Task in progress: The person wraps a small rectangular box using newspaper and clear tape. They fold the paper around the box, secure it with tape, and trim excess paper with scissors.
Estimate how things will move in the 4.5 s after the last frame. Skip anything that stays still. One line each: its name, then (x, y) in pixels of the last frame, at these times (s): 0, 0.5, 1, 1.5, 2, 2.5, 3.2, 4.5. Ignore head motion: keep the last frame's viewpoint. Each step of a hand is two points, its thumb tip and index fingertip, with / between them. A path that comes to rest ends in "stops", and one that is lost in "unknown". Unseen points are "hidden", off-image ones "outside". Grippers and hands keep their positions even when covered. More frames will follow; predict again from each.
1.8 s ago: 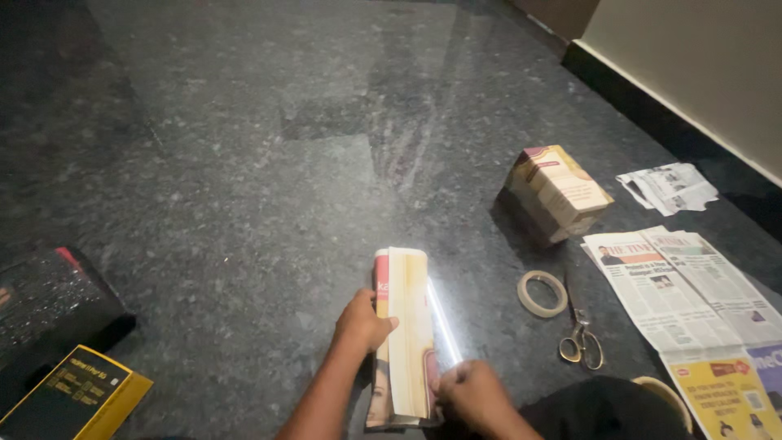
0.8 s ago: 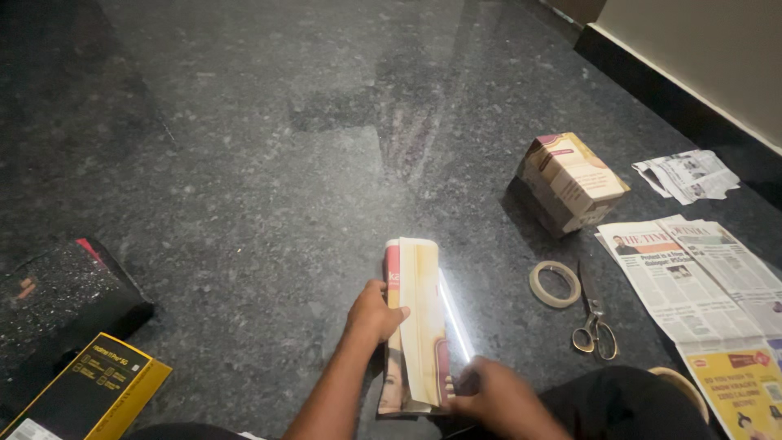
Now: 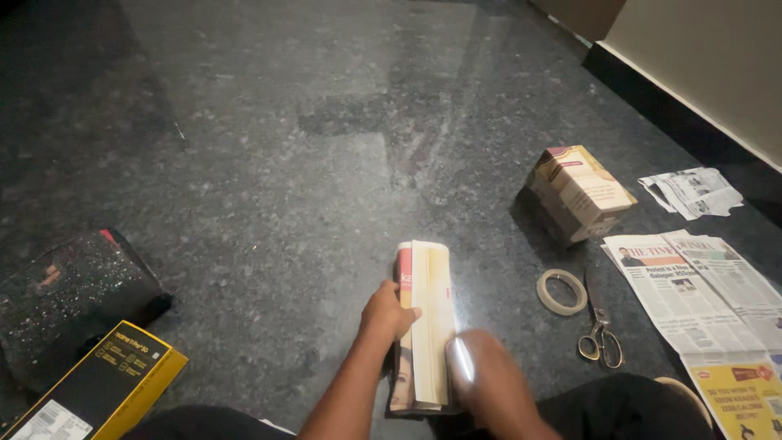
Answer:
left hand: (419, 312)/(397, 289) (420, 325)/(395, 335) (410, 375)/(388, 382) (409, 382)/(381, 391) (407, 287)/(402, 292) (398, 233)/(395, 241) (420, 283)/(402, 289) (425, 335)/(406, 304)
right hand: (458, 368)/(463, 345) (435, 334)/(417, 302) (436, 340)/(423, 298) (437, 337)/(425, 292) (434, 334)/(421, 292) (434, 331)/(416, 295) (437, 375)/(428, 346) (452, 371)/(437, 346)

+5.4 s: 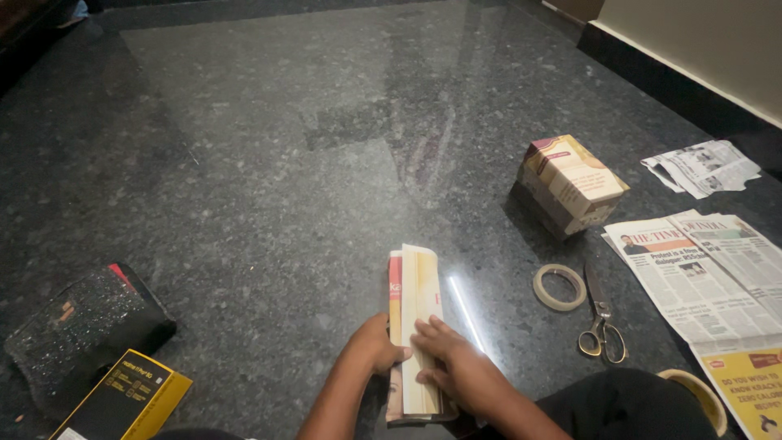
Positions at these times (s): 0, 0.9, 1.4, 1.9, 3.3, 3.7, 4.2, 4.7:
roll of clear tape: (558, 287) (559, 290) (408, 306) (406, 301) (389, 297) (377, 283) (367, 284) (413, 259)
metal scissors with brass handles: (600, 319) (600, 319) (600, 319) (600, 319) (442, 319) (422, 302) (419, 314) (419, 314)
left hand: (409, 353)/(398, 325) (404, 340)/(413, 327) (398, 385)/(393, 368) (395, 329)/(378, 300) (398, 331)/(376, 295) (403, 336)/(367, 297) (385, 308)/(361, 285) (428, 271)/(393, 208)
right hand: (425, 380)/(413, 336) (525, 301)/(536, 286) (433, 347)/(414, 326) (413, 334)/(410, 320) (414, 323)/(425, 323) (428, 321)/(435, 301) (440, 290)/(442, 272) (431, 299)/(430, 289)

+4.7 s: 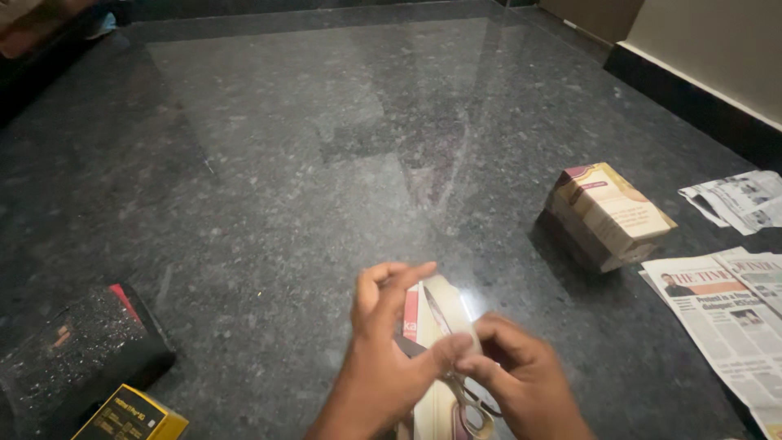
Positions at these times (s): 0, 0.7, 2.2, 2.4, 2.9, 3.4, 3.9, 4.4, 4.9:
roll of clear tape: (445, 320) (445, 322) (459, 338) (460, 338) (462, 333) (464, 344) (458, 336) stops
left hand: (463, 339)/(425, 262) (469, 359)/(425, 275) (490, 393)/(448, 286) (493, 391)/(446, 294) (494, 378)/(440, 299) (443, 343)/(455, 315) (427, 321)/(430, 299) (429, 317)/(436, 297) (440, 324)/(433, 287)
right hand: (461, 362)/(459, 349) (481, 358)/(462, 347) (487, 356)/(467, 340) (488, 354)/(470, 341) (496, 383)/(474, 361) (493, 371)/(470, 352) (497, 367)/(473, 351) (497, 372)/(476, 352) (497, 361)/(476, 334)

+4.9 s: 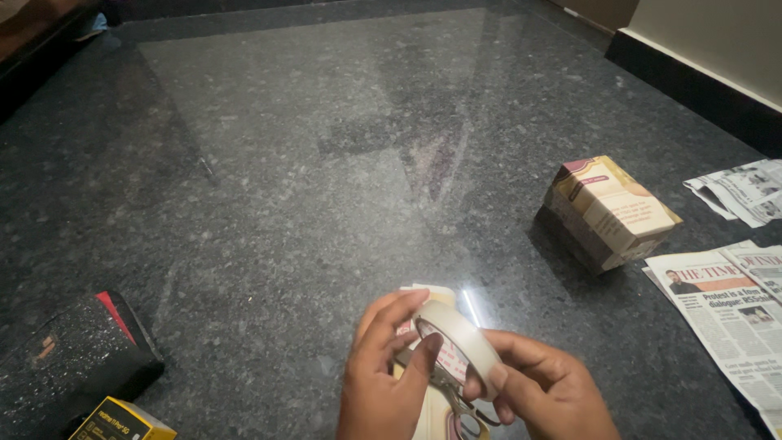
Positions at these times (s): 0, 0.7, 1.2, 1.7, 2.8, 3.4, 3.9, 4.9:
roll of clear tape: (457, 347) (461, 346) (464, 348) (466, 351) (472, 323) (474, 322) (474, 321) (482, 325)
left hand: (434, 340)/(426, 299) (483, 394)/(469, 337) (489, 400)/(480, 343) (489, 400)/(479, 343) (457, 360)/(449, 343) (460, 367)/(452, 343) (460, 372)/(455, 353) (460, 371)/(450, 346)
right hand: (498, 377)/(475, 346) (496, 372)/(479, 365) (506, 372)/(477, 363) (512, 380)/(484, 370) (467, 369)/(468, 331) (474, 376)/(471, 331) stops

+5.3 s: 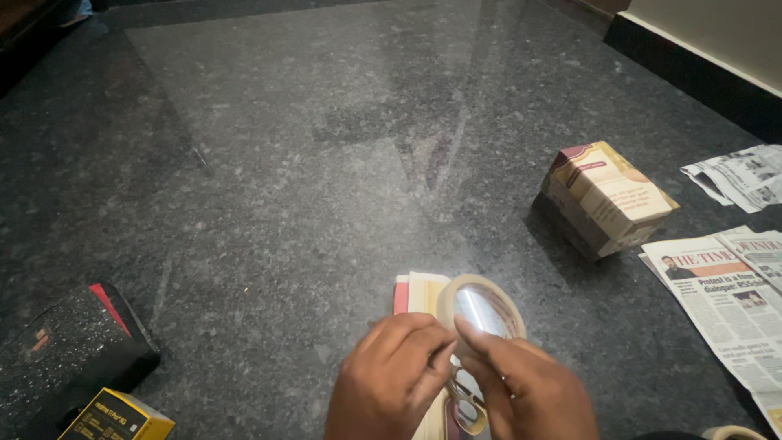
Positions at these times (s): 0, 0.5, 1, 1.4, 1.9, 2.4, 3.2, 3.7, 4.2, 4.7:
roll of clear tape: (480, 318) (469, 338) (465, 343) (464, 357) (458, 374) outside (455, 434) (455, 430) (455, 421) (460, 419)
metal scissors with brass handles: (457, 385) (457, 385) (457, 385) (457, 385) (457, 385) (471, 417) (479, 409) (479, 400) (493, 393) (563, 339)
left hand: (450, 348)/(442, 333) (441, 346)/(423, 328) (431, 347)/(415, 336) (427, 355)/(415, 345) (415, 361)/(409, 351) (415, 397)/(413, 386) (430, 402)/(428, 388) (435, 397)/(431, 385) (433, 402)/(427, 381) (431, 397)/(427, 379)
right hand: (471, 369)/(465, 324) (461, 363)/(469, 342) (450, 365)/(456, 343) (454, 372)/(452, 347) (445, 391)/(449, 365) (478, 425)/(477, 382) (461, 408)/(461, 381) (467, 404)/(460, 374) (502, 413)/(480, 371) (568, 362)/(569, 340)

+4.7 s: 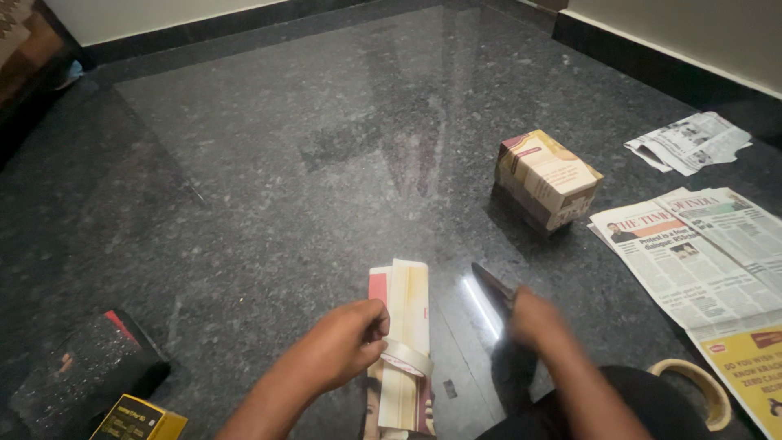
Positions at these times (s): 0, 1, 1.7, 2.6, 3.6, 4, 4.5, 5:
newspaper wrapping sheet: (401, 347) (391, 353) (388, 347) (382, 355) (422, 354) stops
roll of clear tape: (406, 359) (329, 339) (332, 349) (322, 335) (387, 369) (384, 373) (380, 371) (387, 377)
metal scissors with brass handles: (506, 297) (496, 311) (496, 311) (496, 311) (501, 308) (502, 302) (551, 292) (467, 327)
left hand: (382, 345)/(378, 332) (305, 331)/(296, 321) (323, 328)/(308, 317) (317, 329)/(316, 301) (381, 360)/(380, 325) (381, 370)/(379, 329) (376, 367)/(376, 327) (383, 373)/(381, 328)
right hand: (518, 318)/(519, 301) (396, 360)/(404, 307) (395, 335)/(422, 290) (396, 346)/(416, 300) (506, 338)/(510, 321) (501, 320)/(511, 301) (565, 321)/(559, 291) (515, 369)/(474, 314)

